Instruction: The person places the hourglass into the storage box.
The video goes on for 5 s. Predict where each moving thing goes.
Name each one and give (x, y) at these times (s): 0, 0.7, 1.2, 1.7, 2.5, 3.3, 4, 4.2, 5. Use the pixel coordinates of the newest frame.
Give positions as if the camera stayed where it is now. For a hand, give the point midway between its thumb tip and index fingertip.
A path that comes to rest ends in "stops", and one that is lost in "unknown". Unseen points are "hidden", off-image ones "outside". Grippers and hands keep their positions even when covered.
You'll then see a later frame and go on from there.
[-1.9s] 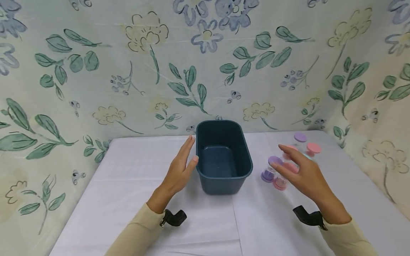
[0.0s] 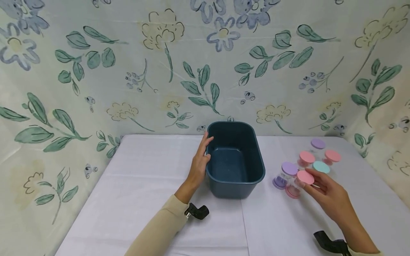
pink hourglass: (299, 185) (300, 182) (300, 183) (309, 183) (318, 173) (301, 159) (281, 146) (273, 145) (242, 152)
right hand: (307, 177) (308, 176) (307, 177) (320, 175) (329, 162) (313, 149) (290, 135) (281, 135) (247, 144)

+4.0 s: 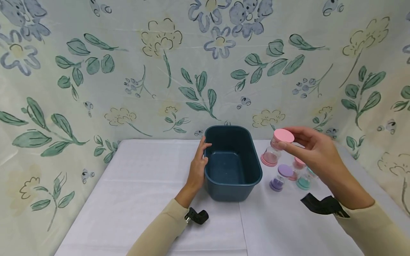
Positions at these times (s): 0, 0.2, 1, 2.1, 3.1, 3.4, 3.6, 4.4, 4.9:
pink hourglass: (276, 148) (268, 147) (239, 155) (222, 165) (223, 172) (222, 174) stops
right hand: (285, 138) (276, 138) (244, 148) (226, 160) (225, 167) (225, 170) (224, 172) stops

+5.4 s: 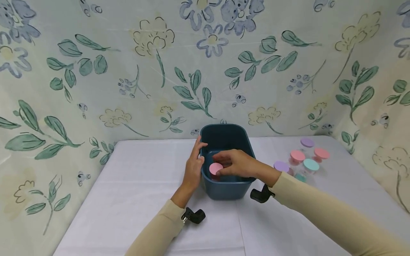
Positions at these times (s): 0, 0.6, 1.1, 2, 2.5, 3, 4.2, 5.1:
right hand: (218, 166) (218, 159) (223, 154) (248, 153) (263, 155) (277, 159) (306, 151) (315, 154)

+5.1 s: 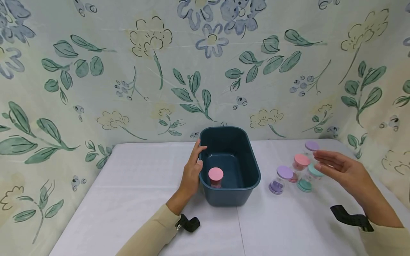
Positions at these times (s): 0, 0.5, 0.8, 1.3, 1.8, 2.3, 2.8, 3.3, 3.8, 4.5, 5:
right hand: (321, 159) (322, 164) (321, 168) (320, 170) (319, 170) (320, 170) (321, 170) (323, 169) (324, 168) (325, 166) (326, 163)

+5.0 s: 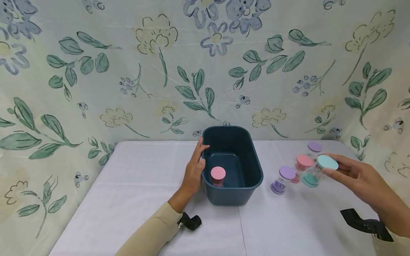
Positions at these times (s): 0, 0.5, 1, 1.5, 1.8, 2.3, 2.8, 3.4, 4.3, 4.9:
teal hourglass: (318, 171) (323, 166) (314, 160) (298, 156) (289, 152) (275, 147) (259, 146) (241, 147) (229, 152) (225, 154)
right hand: (329, 163) (333, 157) (325, 149) (308, 147) (300, 145) (282, 140) (266, 138) (247, 139) (233, 146) (228, 149)

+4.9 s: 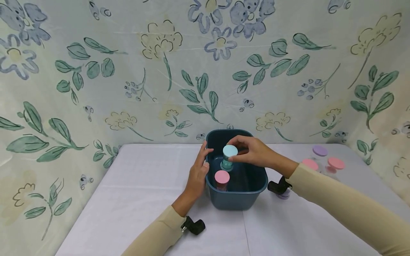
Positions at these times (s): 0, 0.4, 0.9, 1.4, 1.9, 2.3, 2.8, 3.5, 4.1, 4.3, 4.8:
teal hourglass: (228, 159) (225, 159) (225, 161) (224, 162) (222, 164) stops
right hand: (232, 153) (229, 154) (228, 156) (227, 158) (225, 161) (225, 162) (225, 162) (225, 162) (225, 162) (225, 161) (227, 155)

